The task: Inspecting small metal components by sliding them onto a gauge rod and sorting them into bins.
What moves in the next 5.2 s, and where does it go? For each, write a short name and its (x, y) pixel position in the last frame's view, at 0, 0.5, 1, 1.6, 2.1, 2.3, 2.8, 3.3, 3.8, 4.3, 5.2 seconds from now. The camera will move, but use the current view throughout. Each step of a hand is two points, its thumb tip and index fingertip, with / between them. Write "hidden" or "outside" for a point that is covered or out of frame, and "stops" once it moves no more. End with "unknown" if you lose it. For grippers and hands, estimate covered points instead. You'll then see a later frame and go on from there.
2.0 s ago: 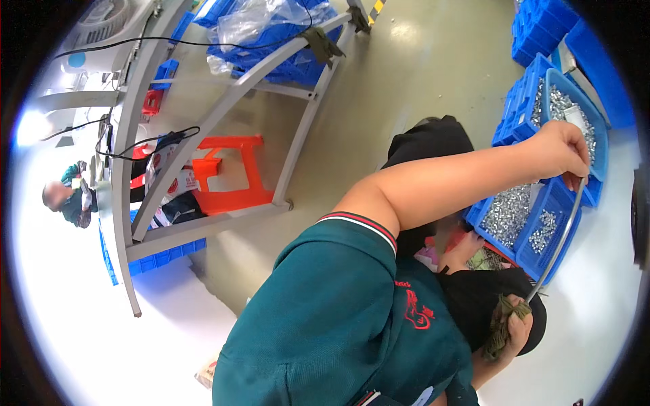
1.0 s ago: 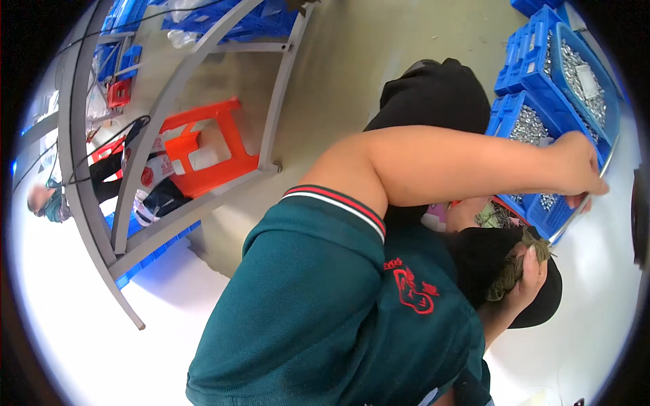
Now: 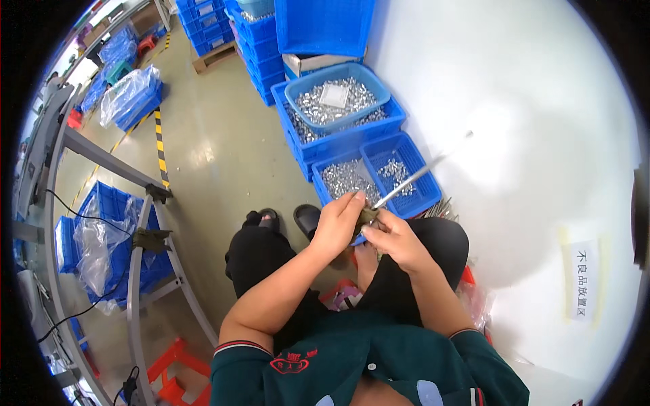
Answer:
metal gauge rod: (418, 173) (409, 150) (348, 102) (387, 110) (406, 132) (408, 143) (371, 128) (365, 135) (380, 170) (379, 171) (392, 163)
olive green cloth: (366, 216) (348, 203) (339, 187) (352, 166) (353, 176) (347, 180) (328, 181) (321, 193) (324, 213) (323, 213) (341, 215)
left hand: (360, 195)/(365, 206) (347, 182)/(349, 166) (326, 161)/(352, 172) (345, 165)/(348, 164) (356, 184)/(354, 163) (352, 182)/(350, 169) (326, 164)/(331, 154) (314, 169)/(325, 197) (323, 197)/(325, 215) (323, 197)/(330, 206) (345, 195)/(347, 216)
right hand: (367, 227)/(362, 221) (385, 207)/(375, 186) (358, 189)/(361, 183) (355, 174)/(365, 183) (355, 183)/(360, 178) (355, 185)/(355, 180) (401, 138)/(396, 132) (418, 124)/(407, 133) (433, 124)/(422, 124) (436, 132)/(425, 132) (440, 119)/(424, 122)

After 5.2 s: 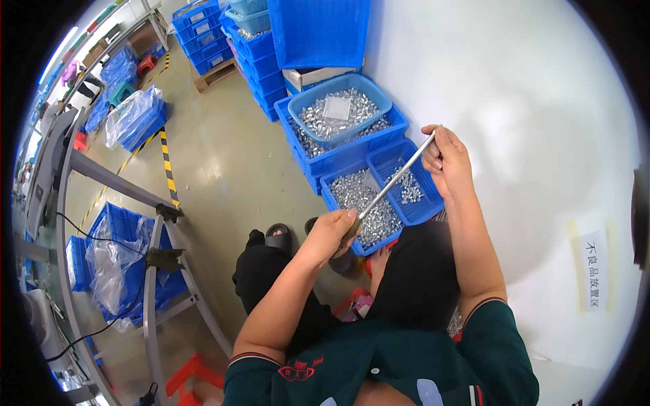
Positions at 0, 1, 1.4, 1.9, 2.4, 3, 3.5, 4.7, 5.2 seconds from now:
metal gauge rod: (397, 176) (399, 181) (394, 169) (381, 148) (375, 136) (388, 170) (383, 183) (392, 182) (382, 168)
olive green cloth: (351, 229) (345, 242) (348, 231) (345, 221) (344, 213) (360, 229) (352, 248) hidden hidden
left hand: (354, 210)/(357, 230) (357, 216)/(361, 233) (353, 209)/(356, 225) (349, 197)/(354, 216) (345, 184)/(351, 204) (363, 204)/(367, 223) (358, 217)/(361, 235) (356, 217)/(357, 235) (349, 206)/(351, 221)
right hand: (441, 127)/(426, 132) (443, 132)/(431, 135) (424, 132)/(414, 137) (359, 184)/(353, 188) (353, 189)/(346, 189) (398, 147)/(393, 155) (426, 150)/(424, 164) (425, 129)/(422, 140) (380, 173)/(378, 174)

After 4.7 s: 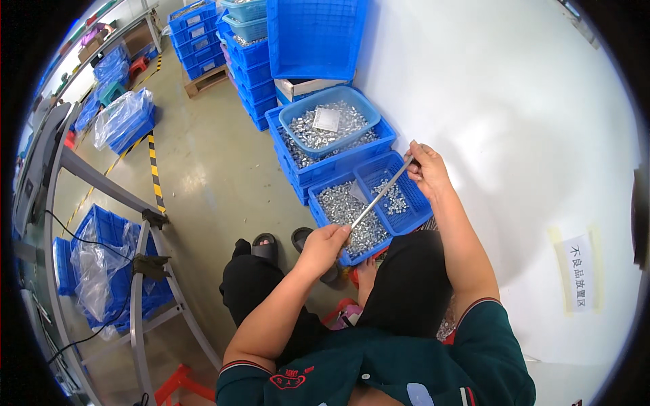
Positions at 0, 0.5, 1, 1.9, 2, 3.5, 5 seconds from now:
metal gauge rod: (382, 193) (373, 179) (371, 187) (372, 186) (373, 185) (351, 178) (363, 178)
left hand: (347, 227)/(347, 244) (340, 216)/(342, 231) (335, 218)/(330, 231) (335, 218)/(336, 232) (336, 218)/(337, 231) (315, 215)/(316, 230) (326, 215)/(328, 230)
right hand: (414, 141)/(411, 152) (371, 183)/(369, 184) (421, 150)/(419, 154) (346, 249)/(343, 241) (346, 248)/(344, 242) (388, 140)/(379, 150) (400, 132)/(392, 141)

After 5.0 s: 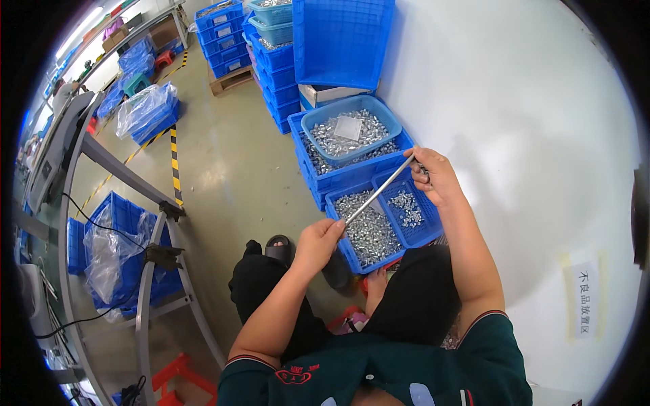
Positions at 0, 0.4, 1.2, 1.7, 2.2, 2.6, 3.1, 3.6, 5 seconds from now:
metal gauge rod: (380, 190) (383, 194) (373, 184) (371, 193) (367, 197) (368, 178) (367, 189) (368, 198) (377, 192)
olive green cloth: hidden (341, 246) (333, 241) (331, 240) (329, 239) (328, 238) hidden hidden (332, 251)
handful of small metal parts: (421, 171) (424, 175) (413, 178) (418, 173) (418, 184) (400, 187) (415, 175) hidden (417, 183)
left hand: (341, 223)/(341, 238) (346, 223)/(348, 242) (335, 218)/(339, 236) (330, 226)/(330, 240) (326, 226)/(324, 238) (329, 217)/(333, 234) (326, 225)/(327, 238) (322, 227)/(318, 236) (338, 227)/(341, 244)
right hand: (419, 147)/(410, 155) (422, 150)/(409, 152) (407, 162)/(395, 163) (413, 153)/(406, 157) (400, 162)/(398, 164) (392, 171)/(382, 179) (410, 156)/(402, 161) (409, 157)/(404, 163) (411, 156)/(403, 158)

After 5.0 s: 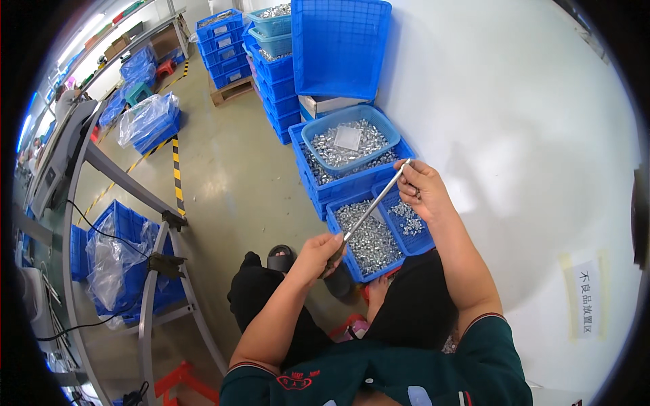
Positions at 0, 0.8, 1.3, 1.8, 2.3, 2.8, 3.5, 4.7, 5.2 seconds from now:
metal gauge rod: (377, 201) (363, 201) (366, 206) (363, 209) (366, 188) (360, 194) (365, 209) (366, 207) (366, 194)
olive green cloth: (334, 259) (321, 256) (322, 258) (326, 252) (330, 246) hidden hidden hidden hidden
handful of small metal parts: (415, 191) (416, 183) (419, 183) (416, 184) (413, 185) (410, 186) (409, 202) (417, 188) (412, 191)
left hand: (339, 235)/(342, 253) (324, 236)/(327, 252) (324, 239)/(327, 255) (321, 239)/(323, 255) (333, 224)/(337, 240) (322, 230)/(325, 246) (322, 237)/(321, 250) (322, 238)/(324, 251) (328, 229)/(330, 245)
right hand: (409, 165)/(402, 167) (411, 168)/(401, 164) (414, 166)/(405, 164) (403, 171)/(399, 171) (351, 225)/(344, 225) (404, 168)/(396, 172) (386, 188)/(383, 187) (410, 164)/(403, 168) (353, 223)/(349, 225)

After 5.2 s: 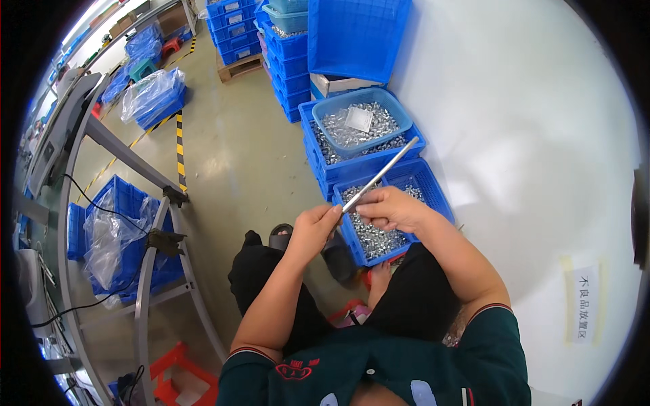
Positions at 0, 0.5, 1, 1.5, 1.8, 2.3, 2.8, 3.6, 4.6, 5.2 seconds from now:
metal gauge rod: (379, 176) (371, 178) (372, 182) (377, 189) (377, 190) (382, 187) (377, 171) (380, 185) (371, 177) (375, 193)
right hand: (364, 205)/(359, 207) (410, 161)/(401, 164) (414, 155)/(407, 160) (423, 146)/(415, 155) (421, 148)/(414, 157) (422, 146)/(413, 149) (366, 198)/(362, 205) (425, 149)/(416, 156) (408, 161)/(401, 168) (415, 155)/(418, 159)

